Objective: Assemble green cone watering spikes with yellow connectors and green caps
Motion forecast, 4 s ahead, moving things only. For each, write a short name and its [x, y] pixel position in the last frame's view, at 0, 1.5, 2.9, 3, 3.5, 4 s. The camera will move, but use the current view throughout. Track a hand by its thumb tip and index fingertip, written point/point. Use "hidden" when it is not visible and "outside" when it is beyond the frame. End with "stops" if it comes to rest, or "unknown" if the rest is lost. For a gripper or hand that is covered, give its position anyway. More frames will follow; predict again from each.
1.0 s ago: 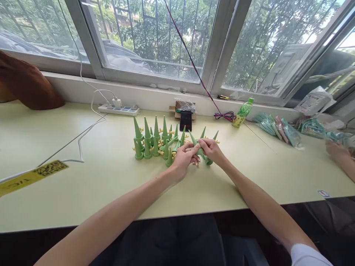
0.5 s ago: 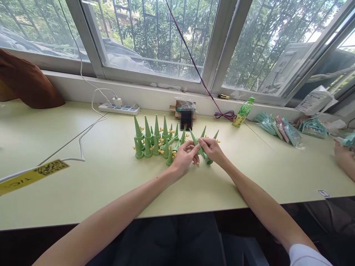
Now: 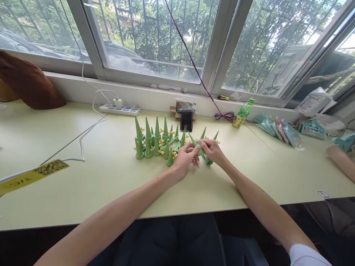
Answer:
left hand: [203, 146]/[196, 151] [203, 147]/[203, 154] [201, 145]/[199, 149] [199, 148]/[197, 147] [194, 151]/[195, 149] [199, 152]/[196, 150]
right hand: [199, 141]/[207, 150] [197, 149]/[205, 154] [206, 135]/[208, 147] [202, 136]/[207, 145] [198, 141]/[200, 146] [198, 142]/[200, 147]

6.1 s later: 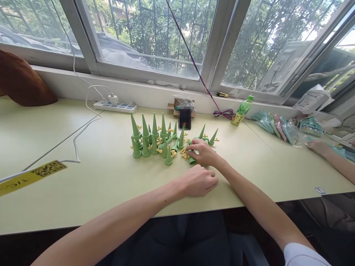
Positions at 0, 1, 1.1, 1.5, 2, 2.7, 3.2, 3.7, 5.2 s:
small yellow connector: [184, 153] [184, 154] [186, 150] [194, 142] [193, 141] [195, 140] stops
left hand: [217, 183]/[207, 187] [217, 183]/[209, 186] [219, 179]/[208, 183] [199, 149]/[198, 150] [194, 145]/[195, 144] [199, 152]/[197, 146] [197, 157]/[197, 157] [197, 152]/[201, 150] [198, 145]/[198, 140]
right hand: [187, 152]/[186, 154] [185, 154]/[188, 155] [186, 149]/[190, 152] [194, 140]/[197, 142] [194, 142]/[195, 143] [196, 139]/[198, 140] [196, 140]/[196, 140] [197, 138]/[197, 138] [199, 141]/[198, 144]

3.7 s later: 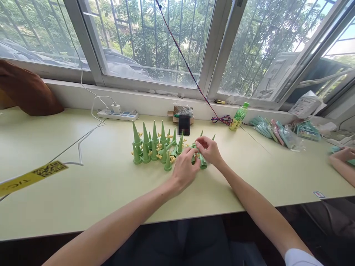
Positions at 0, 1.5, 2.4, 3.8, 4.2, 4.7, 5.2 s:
left hand: [196, 157]/[200, 155] [196, 150]/[196, 145] [192, 151]/[192, 142] [192, 152]/[194, 145] stops
right hand: [196, 143]/[196, 144] [198, 147]/[197, 149] [195, 146]/[193, 146] [194, 144]/[200, 154] [194, 146]/[194, 148] [194, 144]/[199, 153] [193, 146]/[195, 151]

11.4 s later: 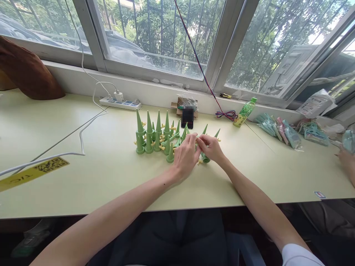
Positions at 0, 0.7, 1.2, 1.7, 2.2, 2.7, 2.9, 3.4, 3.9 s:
left hand: [198, 145]/[198, 137] [198, 146]/[198, 137] [198, 146]/[199, 138] [197, 146]/[199, 139] [197, 147]/[199, 138] [198, 147]/[199, 138] [198, 147]/[199, 137] [200, 147]/[200, 136] [203, 150]/[205, 138]
right hand: [196, 140]/[199, 146] [197, 138]/[203, 149] [197, 139]/[202, 148] [197, 138]/[202, 149] [197, 138]/[202, 149] [197, 138]/[204, 150] [197, 138]/[204, 150] [201, 135]/[200, 145] [202, 133]/[202, 144]

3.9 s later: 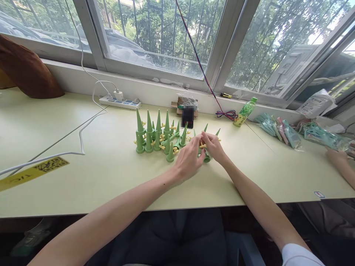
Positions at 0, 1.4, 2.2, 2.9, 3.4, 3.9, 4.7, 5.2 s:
left hand: [203, 150]/[205, 138] [205, 153]/[209, 148] [198, 148]/[205, 143] [198, 149]/[202, 149] [198, 149]/[203, 148] [193, 149]/[198, 140] [196, 153]/[198, 143] [195, 153]/[198, 145]

